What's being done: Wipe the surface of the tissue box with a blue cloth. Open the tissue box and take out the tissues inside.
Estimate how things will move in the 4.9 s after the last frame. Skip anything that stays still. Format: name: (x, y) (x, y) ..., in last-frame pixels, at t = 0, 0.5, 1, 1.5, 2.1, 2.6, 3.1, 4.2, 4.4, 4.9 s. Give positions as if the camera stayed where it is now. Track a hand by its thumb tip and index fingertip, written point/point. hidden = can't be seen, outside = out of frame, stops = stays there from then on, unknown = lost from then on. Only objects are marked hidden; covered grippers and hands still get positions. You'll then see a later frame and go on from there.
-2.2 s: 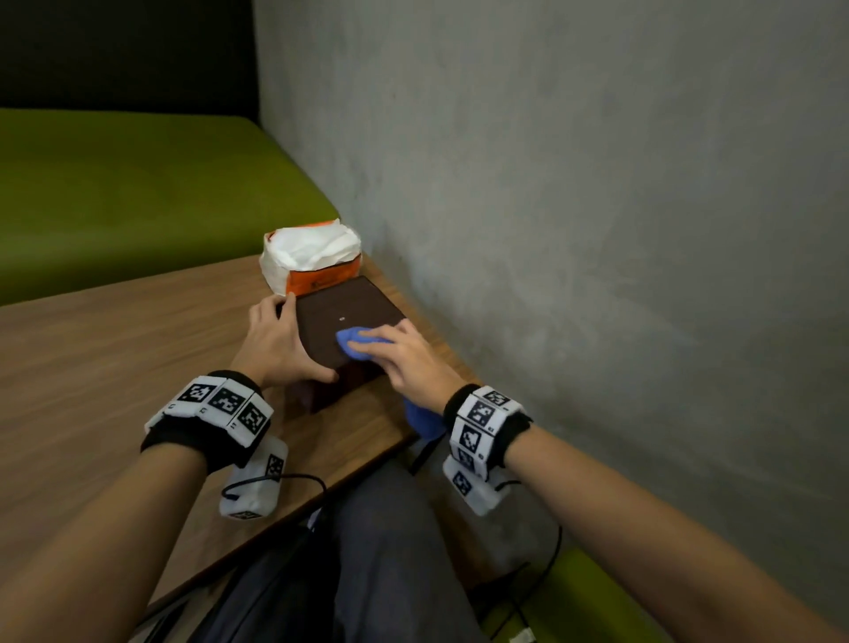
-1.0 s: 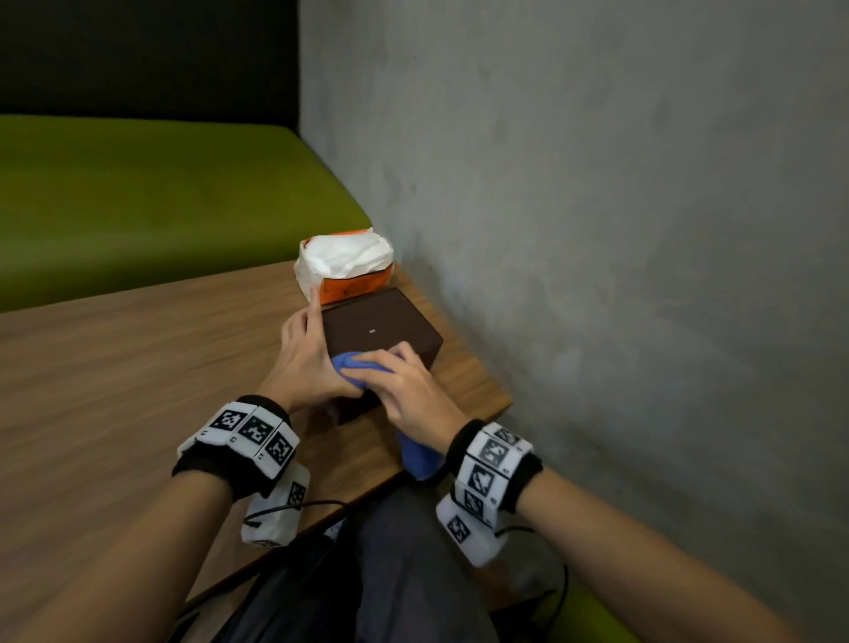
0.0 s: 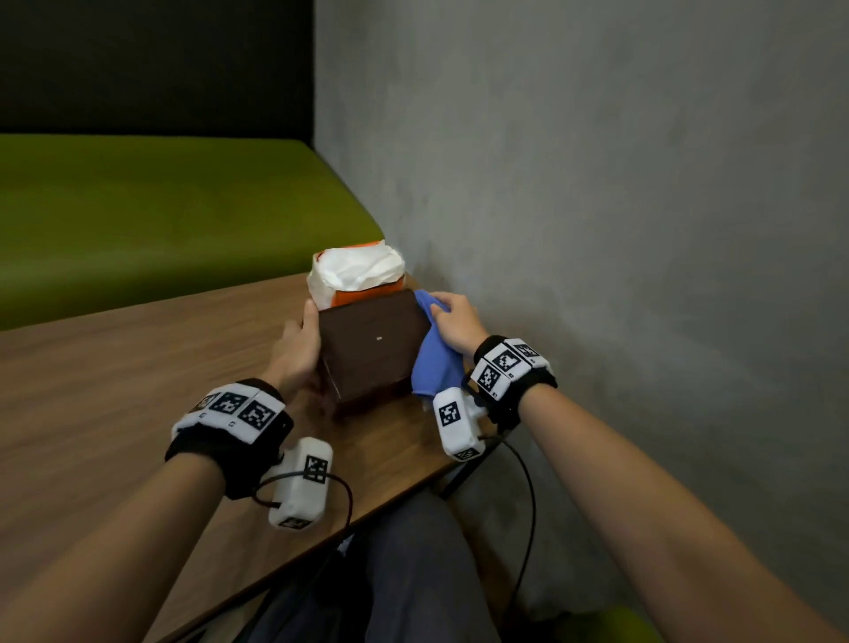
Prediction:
brown woven tissue box: (374, 363) (379, 341) (373, 358) (368, 363) (355, 371) (365, 364) (362, 365) (345, 363) (351, 338) (383, 344)
flat brown tissue box lid: (377, 339) hidden hidden hidden hidden hidden hidden (301, 404) (310, 392) (217, 430)
blue cloth: (435, 351) (441, 383) (439, 373) (418, 361) (402, 359) (449, 362) (468, 373) stops
left hand: (313, 287)/(324, 331) (361, 365)/(327, 310) (368, 388)/(311, 290) (358, 393)/(324, 315) (358, 394)/(320, 319) (355, 399)/(311, 319) (357, 406)/(293, 309) (326, 439)/(281, 343) (317, 435)/(283, 349) (318, 361)/(297, 332)
right hand: (430, 307)/(419, 301) (444, 328)/(430, 317) (442, 330)/(428, 302) (420, 348)/(403, 323) (384, 340)/(359, 316) (451, 359)/(439, 341) (425, 328)/(422, 307) (356, 334)/(368, 353) (386, 308)/(363, 316) (434, 337)/(413, 327)

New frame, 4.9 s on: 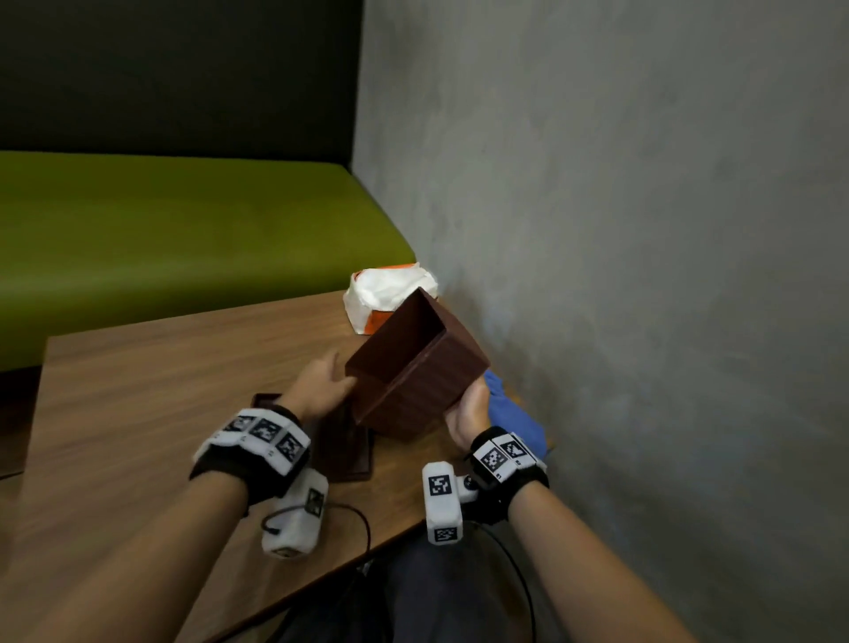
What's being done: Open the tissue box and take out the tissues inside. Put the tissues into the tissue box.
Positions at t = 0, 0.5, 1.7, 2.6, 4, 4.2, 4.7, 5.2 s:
brown woven tissue box: (415, 365) (381, 377) (377, 384) (381, 399) stops
stack of white tissues: (391, 285) (391, 285) (391, 285) (401, 277) (395, 274) (395, 274) (404, 253) (400, 283)
orange plastic tissue pack: (374, 313) (374, 313) (374, 313) (374, 313) (395, 297) (395, 298) (401, 297) (409, 289)
left hand: (353, 378)/(334, 348) (327, 397)/(314, 391) (319, 370)/(295, 334) (366, 299)/(369, 287) (368, 300)/(371, 305) (366, 296)/(368, 300) (364, 286)/(358, 270) (329, 258)/(380, 257)
right hand: (466, 360)/(446, 349) (460, 314)/(439, 315) (431, 354)/(427, 337) (430, 289)/(435, 292) (397, 276)/(421, 268) (399, 283)/(418, 275) (408, 250)/(419, 240) (411, 289)/(420, 271)

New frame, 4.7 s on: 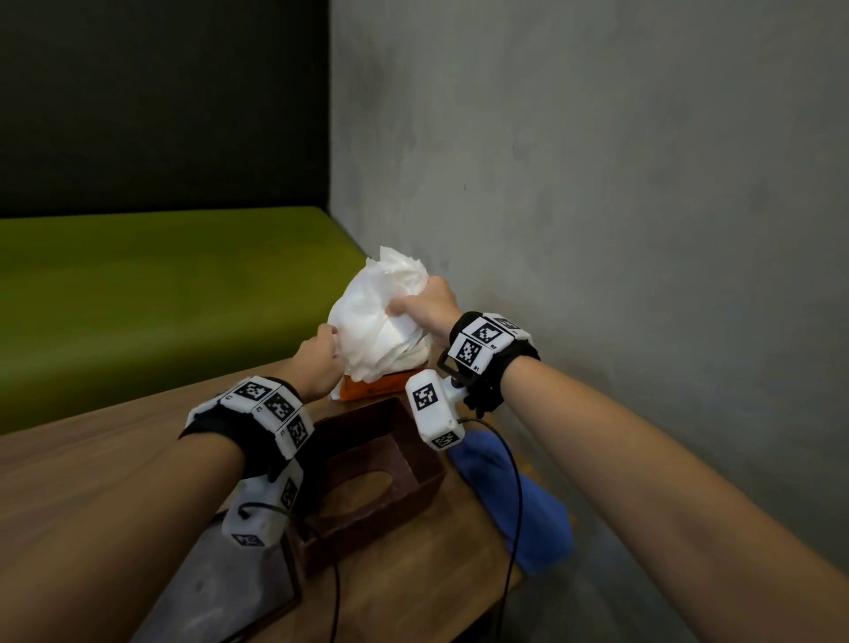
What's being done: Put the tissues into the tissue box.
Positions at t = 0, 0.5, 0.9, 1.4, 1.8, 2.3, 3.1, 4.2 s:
stack of white tissues: (379, 318) (367, 367) (359, 416) (363, 447) (361, 463) (364, 463) (366, 483) (366, 485)
orange plastic tissue pack: (375, 383) (376, 403) (376, 454) stops
left hand: (339, 353)/(332, 333) (280, 341)/(348, 331) (314, 405)/(315, 392) (319, 440)/(304, 411) (323, 452)/(315, 433) (322, 448)/(332, 437) (342, 457)/(350, 431) (351, 473)/(358, 455)
right hand: (387, 308)/(400, 293) (390, 367)/(401, 338) (407, 395)/(406, 375) (410, 415)/(412, 385) (399, 429)/(409, 423) (403, 443)/(403, 430) (389, 446)/(372, 436) (379, 459)/(364, 451)

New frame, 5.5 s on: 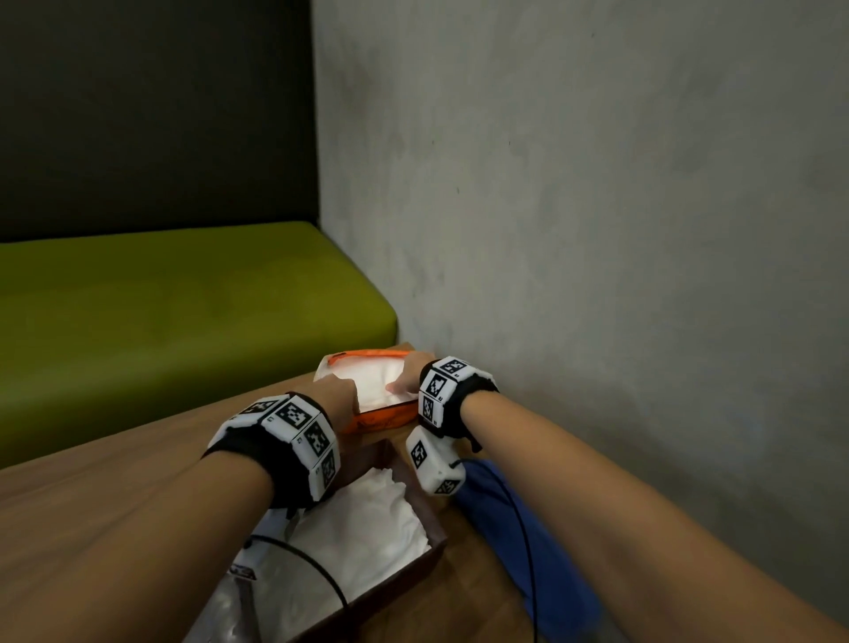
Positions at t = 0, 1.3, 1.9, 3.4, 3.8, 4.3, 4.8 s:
stack of white tissues: (371, 379) (378, 381) (385, 381) (377, 365) (369, 363) (338, 471) (339, 514)
orange plastic tissue pack: (371, 395) (376, 407) (392, 432) (391, 454) (352, 491) (335, 535) outside
left hand: (348, 403)/(351, 399) (346, 413)/(347, 418) (346, 456)/(339, 371) (309, 412)/(300, 402) (277, 376)/(295, 395) (322, 461)/(286, 391) (332, 525)/(295, 449)
right hand: (381, 391)/(405, 380) (381, 395)/(405, 368) (387, 385)/(398, 364) (408, 362)/(422, 327) (408, 359)/(408, 320) (362, 458)/(388, 412) (388, 480)/(409, 428)

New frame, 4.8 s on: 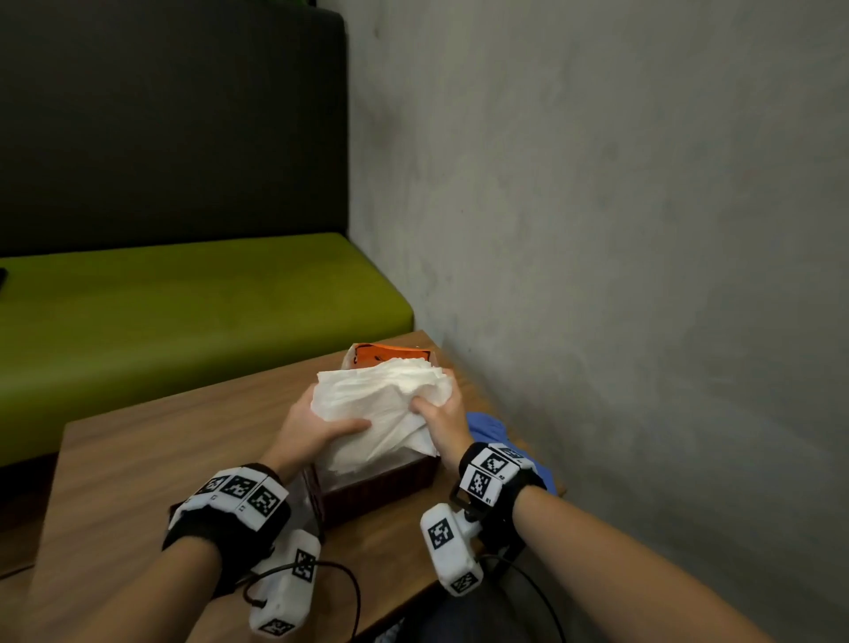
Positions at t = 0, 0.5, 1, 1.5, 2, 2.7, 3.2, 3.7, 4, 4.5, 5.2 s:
flat brown tissue box lid: (192, 513) (192, 513) (192, 513) (192, 513) (192, 513) (192, 513) (192, 513) (192, 513) (192, 513) (192, 513) (278, 541)
stack of white tissues: (379, 410) (376, 429) (379, 429) (377, 412) (375, 438) stops
left hand: (374, 423)/(347, 383) (360, 433)/(358, 390) (371, 411)/(358, 386) (346, 378)/(346, 378) (347, 407)/(344, 401) (372, 466)/(396, 420) (387, 451)/(363, 423) (350, 486)/(348, 468) (358, 471)/(355, 455) (378, 436)/(363, 413) (335, 466)/(324, 481)
right hand: (408, 400)/(422, 373) (399, 423)/(407, 383) (387, 436)/(406, 392) (387, 390)/(409, 366) (386, 404)/(402, 386) (416, 441)/(399, 421) (410, 456)/(396, 425) (396, 446)/(394, 457) (404, 446)/(397, 443) (382, 445)/(393, 406) (318, 584)/(310, 552)

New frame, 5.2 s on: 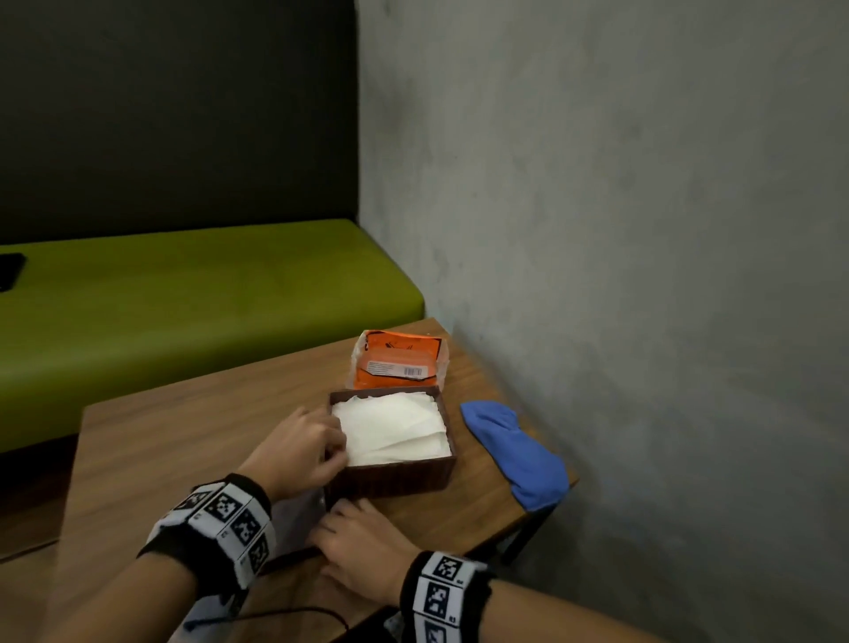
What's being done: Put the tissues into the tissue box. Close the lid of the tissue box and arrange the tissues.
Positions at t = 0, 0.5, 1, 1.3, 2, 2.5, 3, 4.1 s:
brown woven tissue box: (391, 448) (391, 448) (391, 448) (391, 448) (391, 448) (391, 448) (391, 448) (389, 393)
flat brown tissue box lid: (292, 524) (253, 576) (401, 408) (404, 406) (410, 391) (407, 390) (400, 394) (383, 428)
left hand: (347, 451)/(336, 465) (356, 379)/(338, 396) (420, 423)/(395, 362) (413, 477)/(396, 367) (420, 452)/(417, 364) (419, 451)/(409, 368) (416, 451)/(406, 375) (331, 348)/(333, 375)
right hand: (330, 565)/(322, 535) (324, 506)/(334, 480) (420, 365)/(426, 364) (425, 366)/(435, 369) (455, 361)/(451, 377) (438, 358)/(438, 371) (432, 366)/(437, 373) (446, 347)/(449, 387)

